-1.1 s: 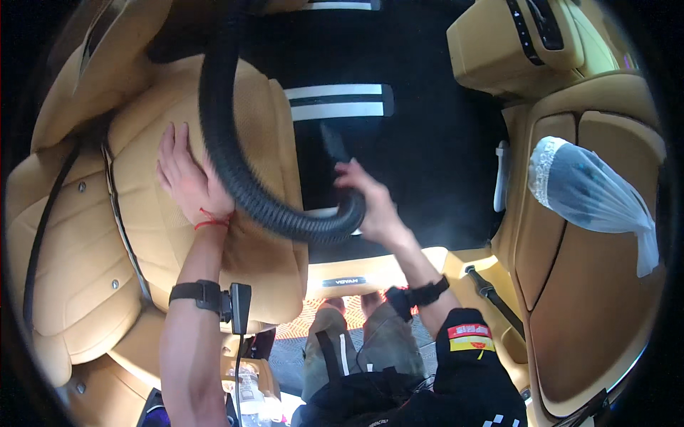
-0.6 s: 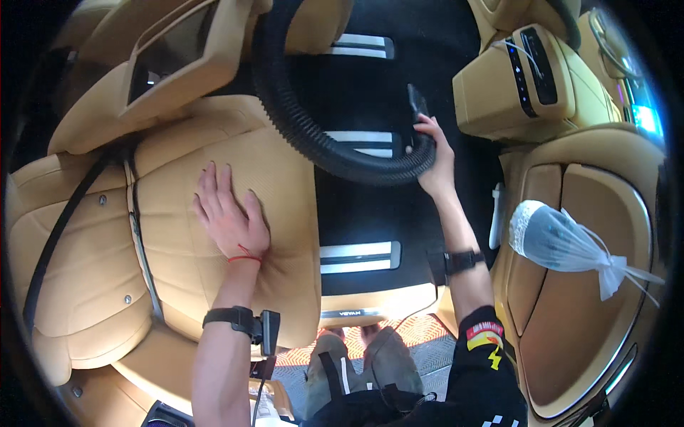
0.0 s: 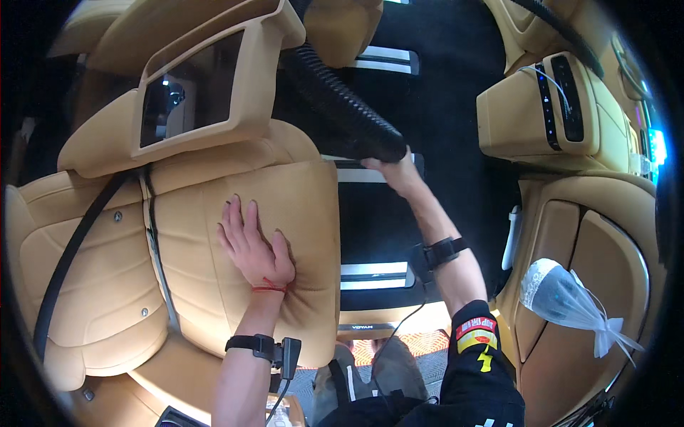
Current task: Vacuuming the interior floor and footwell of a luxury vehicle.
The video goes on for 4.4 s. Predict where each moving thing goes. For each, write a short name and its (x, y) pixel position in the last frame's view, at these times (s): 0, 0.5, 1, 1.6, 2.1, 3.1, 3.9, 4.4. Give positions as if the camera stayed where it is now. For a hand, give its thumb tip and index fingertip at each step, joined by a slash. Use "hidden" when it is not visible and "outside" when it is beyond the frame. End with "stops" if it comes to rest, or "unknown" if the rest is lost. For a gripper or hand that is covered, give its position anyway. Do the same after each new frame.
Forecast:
black ribbed vacuum hose with nozzle: (342, 105) (358, 92) (400, 62) (273, 135) (264, 143) (300, 160) (285, 149) (285, 137)
left hand: (277, 231)/(252, 201) (276, 232)/(252, 202) (273, 233)/(249, 203) (277, 239)/(250, 209) (275, 237)/(246, 208) (275, 237)/(249, 208) (265, 237)/(239, 208) (269, 237)/(241, 208)
right hand: (368, 162)/(373, 141) (397, 143)/(399, 117) (403, 122)/(408, 105) (336, 110)/(331, 88) (337, 123)/(330, 104) (368, 166)/(365, 142) (383, 158)/(383, 137) (383, 145)/(383, 120)

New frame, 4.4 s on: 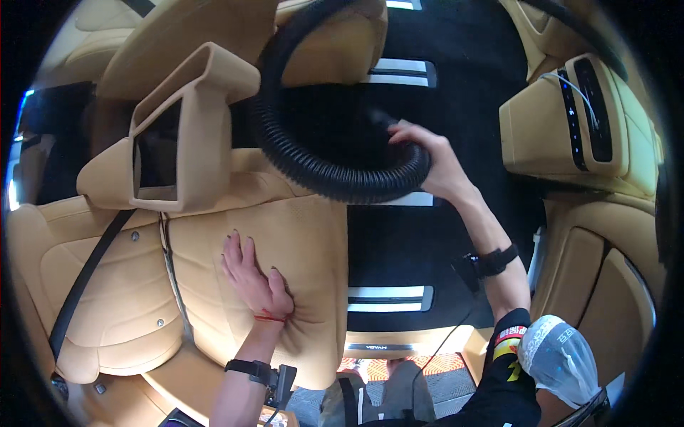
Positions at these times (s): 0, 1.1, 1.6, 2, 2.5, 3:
black ribbed vacuum hose with nozzle: (294, 162) (277, 176) (301, 151) (378, 145) (456, 146) (456, 146)
left hand: (274, 267)/(247, 237) (267, 275)/(240, 243) (266, 272)/(240, 240) (267, 263)/(239, 233) (272, 221)/(246, 195) outside
right hand: (395, 170)/(394, 144) (419, 168)/(424, 144) (420, 175)/(428, 155) (485, 154)/(507, 136) (421, 322)/(437, 303) (408, 416)/(407, 407)

